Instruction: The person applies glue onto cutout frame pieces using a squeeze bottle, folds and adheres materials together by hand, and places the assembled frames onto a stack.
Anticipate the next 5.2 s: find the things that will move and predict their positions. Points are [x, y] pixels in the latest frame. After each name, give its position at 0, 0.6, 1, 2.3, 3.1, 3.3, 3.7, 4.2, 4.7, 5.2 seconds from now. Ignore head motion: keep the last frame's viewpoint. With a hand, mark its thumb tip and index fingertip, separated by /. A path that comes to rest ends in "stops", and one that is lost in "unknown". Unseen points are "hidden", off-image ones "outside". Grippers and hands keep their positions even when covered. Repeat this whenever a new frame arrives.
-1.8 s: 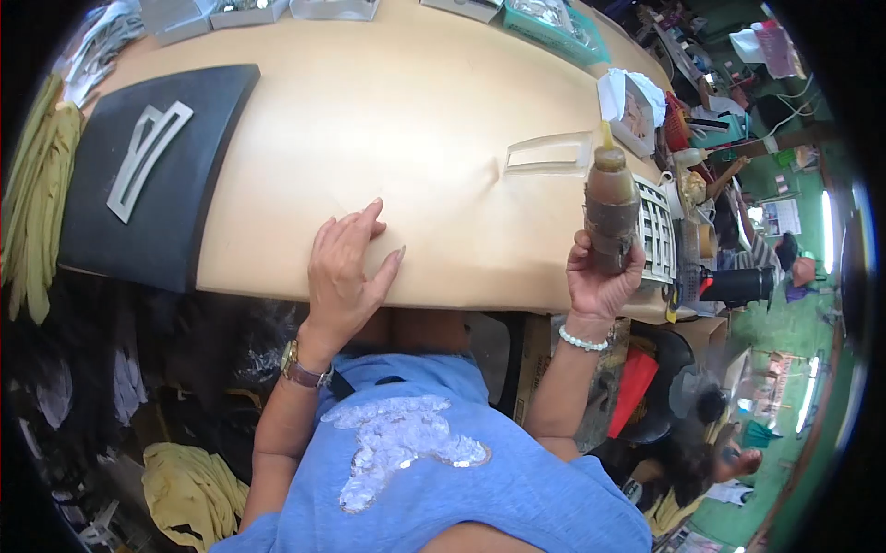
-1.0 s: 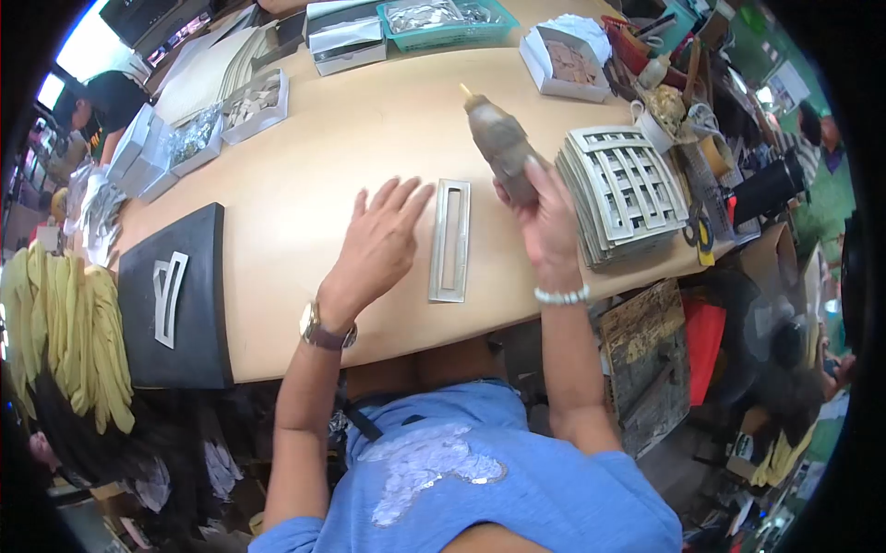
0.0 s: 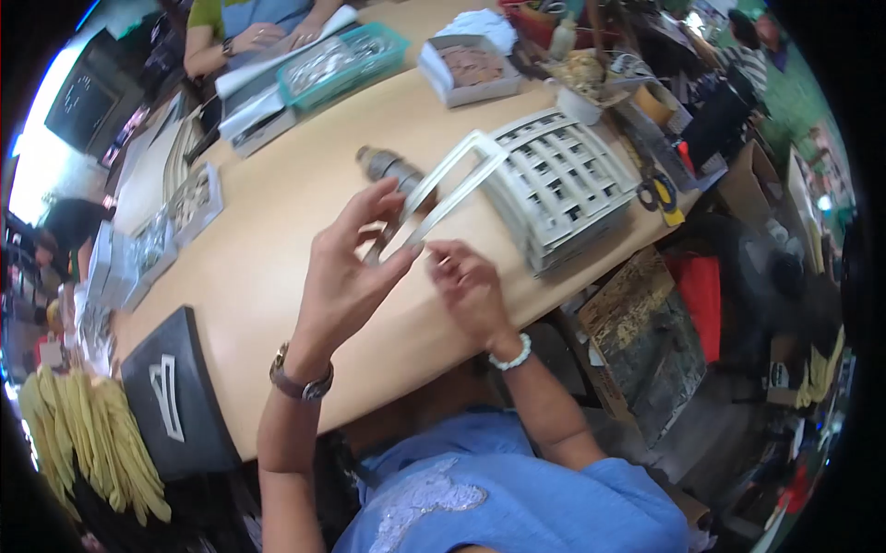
pale slotted frame piece: [436, 196] [558, 131] hidden hidden hidden hidden hidden hidden hidden hidden
bunch of pale slotted frame pieces: [166, 395] [166, 395] [166, 395] [266, 373] [307, 371] [285, 373] [304, 375] [320, 390] [323, 393] [275, 373]
left hand: [414, 247]/[393, 180] [553, 166]/[552, 120] [421, 176]/[388, 129] [256, 390]/[250, 371] [291, 381]/[287, 366] [271, 380]/[271, 365] [305, 388]/[281, 357] [317, 396]/[326, 389] [319, 402]/[329, 391] [280, 358]/[307, 327]
right hand: [431, 260]/[430, 247] [430, 274]/[436, 257] [431, 273]/[429, 258] [282, 350]/[270, 305] [344, 364]/[325, 353] [346, 367]/[337, 296] [345, 343]/[344, 337] [351, 341]/[354, 353] [348, 357]/[350, 360] [332, 416]/[307, 393]

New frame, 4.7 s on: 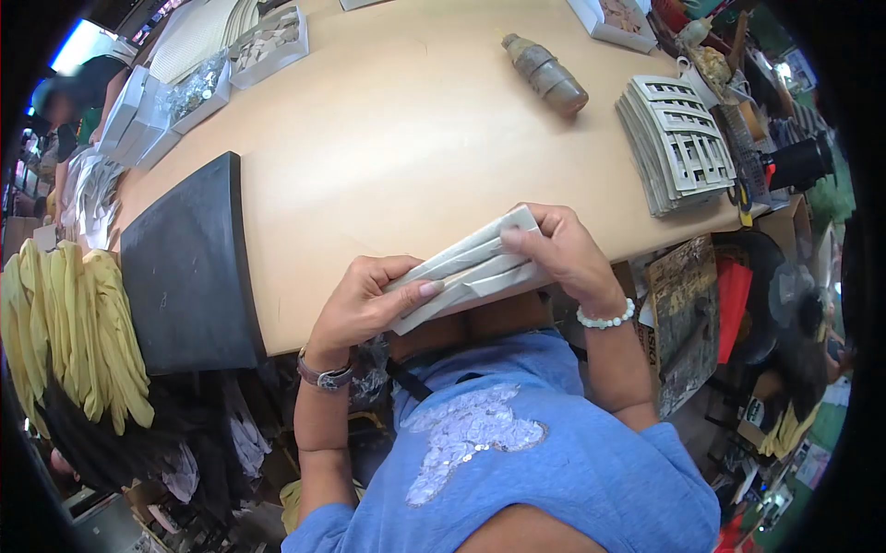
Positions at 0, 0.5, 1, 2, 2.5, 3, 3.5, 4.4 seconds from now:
bunch of pale slotted frame pieces: [465, 270] [391, 235] [410, 250] [400, 223] [415, 246] [415, 246] [450, 234] [456, 218]
pale slotted frame piece: hidden hidden hidden [447, 179] [491, 122] [500, 124] stops
creased pale slotted frame piece: hidden hidden hidden [429, 212] [402, 220] [441, 234] [455, 222] [455, 213]
left hand: [435, 283]/[438, 273] [396, 217]/[426, 190] [440, 259]/[435, 212] [398, 201]/[416, 207] [377, 212]/[400, 210] [378, 264]/[388, 236] [400, 231]/[394, 215] [458, 299]/[434, 225]
right hand: [499, 232]/[490, 238] [446, 305]/[435, 267] [503, 198]/[483, 183] [500, 166]/[496, 166] [514, 147]/[520, 114] [516, 191]/[518, 157] [522, 196]/[534, 162] [435, 294]/[448, 208]

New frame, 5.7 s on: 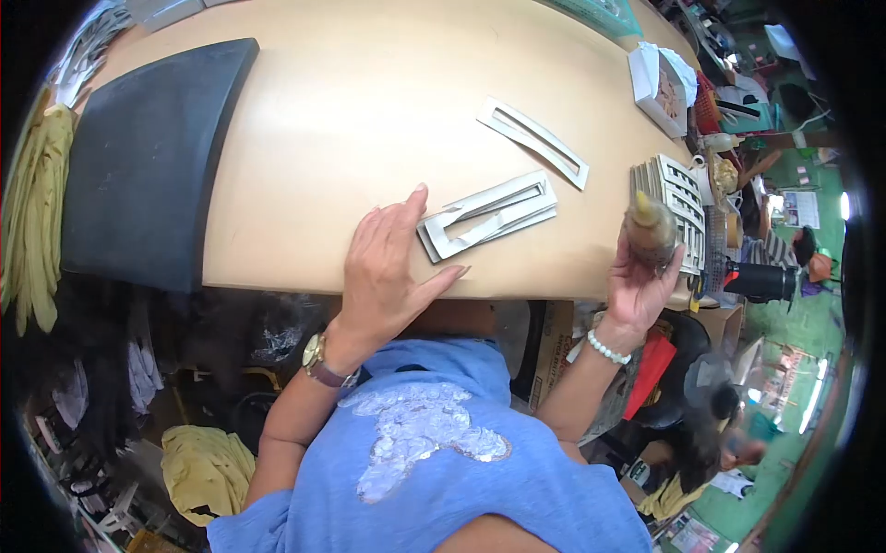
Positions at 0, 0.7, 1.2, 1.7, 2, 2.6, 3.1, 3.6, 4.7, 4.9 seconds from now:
brown glue squeeze bottle: [649, 232] [614, 211] [607, 213] [612, 213] [612, 214] [594, 219] [566, 231] [549, 236] [522, 262] [601, 255]
bunch of pale slotted frame pieces: [489, 221] [487, 216] [486, 217] [487, 218] [486, 219] [484, 219] [481, 220] [470, 224] [480, 215] [483, 217]
right hand: [683, 248]/[656, 217] [645, 224]/[662, 217] [633, 232]/[666, 213] [635, 235]/[667, 220] [634, 234]/[665, 220] [619, 238]/[648, 222] [591, 251]/[626, 230] [575, 257]/[616, 229] [564, 276]/[584, 236] [639, 279]/[645, 257]

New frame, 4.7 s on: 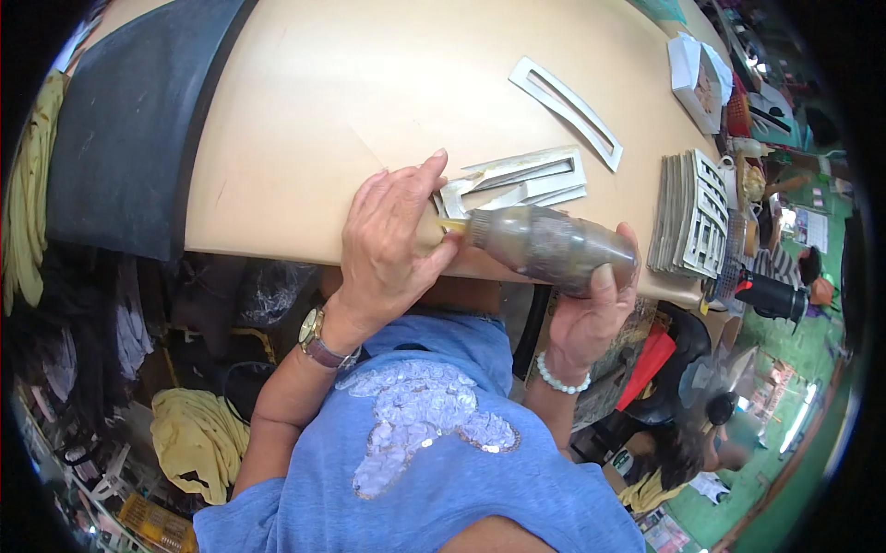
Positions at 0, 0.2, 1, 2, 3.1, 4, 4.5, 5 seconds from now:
brown glue squeeze bottle: [550, 246] [630, 247] [632, 235] [589, 255] [562, 278] [673, 215] [645, 202] [645, 202]
creased pale slotted frame piece: [508, 180] [513, 183] [515, 183] [517, 184] [517, 192] [529, 188] [516, 208] [516, 221]
left hand: [451, 231]/[447, 151] [454, 228]/[444, 150] [455, 229]/[445, 152] [451, 225]/[450, 150] [439, 215]/[452, 158] [452, 235]/[452, 148] [432, 251]/[432, 179] [430, 261]/[426, 222]
right hand: [597, 269]/[619, 225] [668, 280]/[674, 256] [660, 260]/[678, 248] [613, 284]/[655, 260] [588, 319]/[639, 288] [689, 259]/[676, 234] [636, 219]/[640, 202] [593, 205]/[591, 181]

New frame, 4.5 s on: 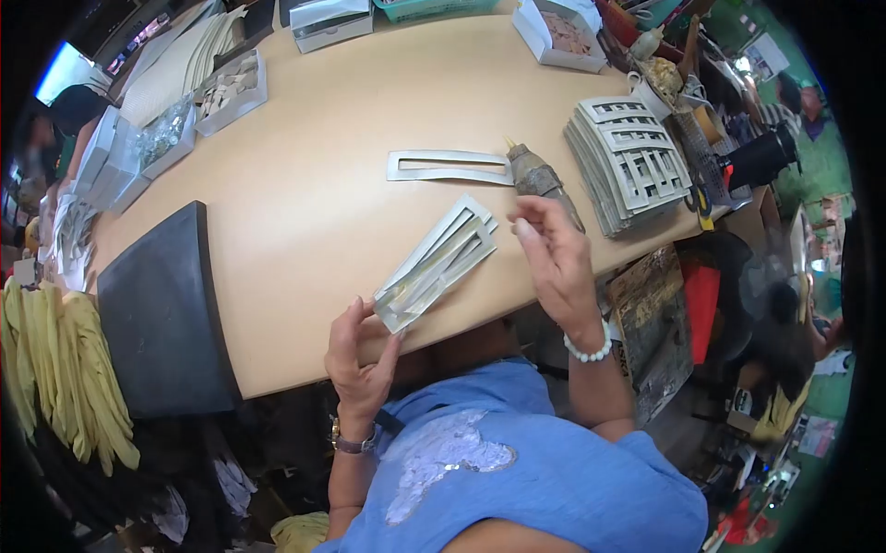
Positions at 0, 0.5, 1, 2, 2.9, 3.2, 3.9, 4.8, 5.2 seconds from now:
brown glue squeeze bottle: [543, 185] [543, 185] [543, 185] [543, 185] [553, 214] [549, 209] [550, 209] [480, 265] [469, 288]
creased pale slotted frame piece: [432, 276] [428, 289] [647, 186] [658, 186] hidden hidden hidden hidden hidden
left hand: [394, 337]/[353, 296] [389, 346]/[351, 329] [421, 321]/[386, 283] [414, 312]/[376, 263] [400, 318]/[366, 275] stops
right hand: [518, 225]/[520, 206] [491, 234]/[485, 213] [708, 158]/[702, 139] [562, 220]/[595, 179] [593, 224]/[603, 200] [582, 217]/[599, 197] [576, 219]/[600, 197] [509, 275]/[539, 234] [509, 288]/[519, 244]

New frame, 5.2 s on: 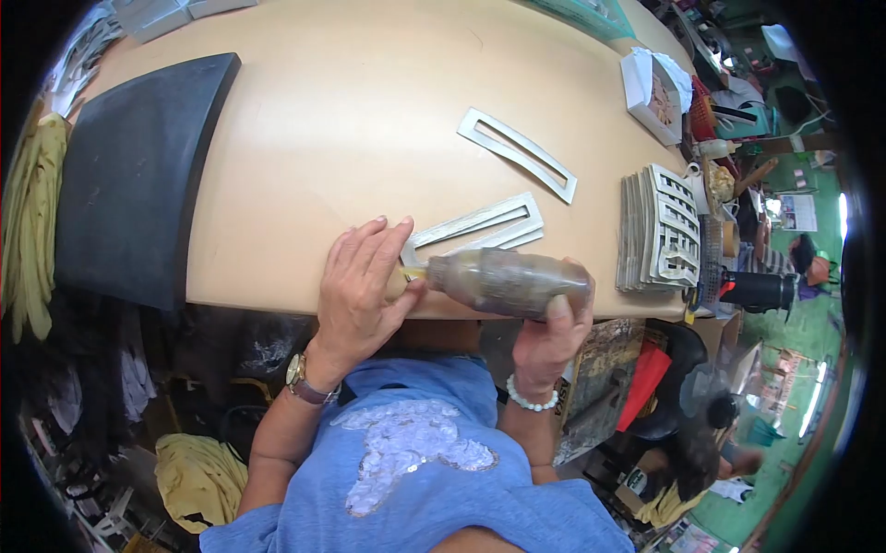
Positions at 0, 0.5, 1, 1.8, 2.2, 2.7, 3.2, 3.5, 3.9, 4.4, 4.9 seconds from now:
brown glue squeeze bottle: [509, 282] [598, 272] [603, 272] [561, 282] [508, 307] [637, 255] [659, 175] [555, 103] [370, 72] stops
left hand: [414, 281]/[407, 225] [417, 277]/[414, 228] [418, 276]/[415, 229] [417, 275]/[414, 226] [399, 263]/[408, 221] [406, 264]/[407, 221] stops
right hand: [552, 300]/[569, 262] [636, 306]/[631, 278] [622, 292]/[646, 279] [579, 303]/[606, 284] [522, 332]/[560, 298] [649, 290]/[619, 243] [674, 248]/[623, 174] [601, 144]/[533, 66] [355, 112]/[394, 62] [548, 202]/[548, 188] [557, 216]/[549, 203]

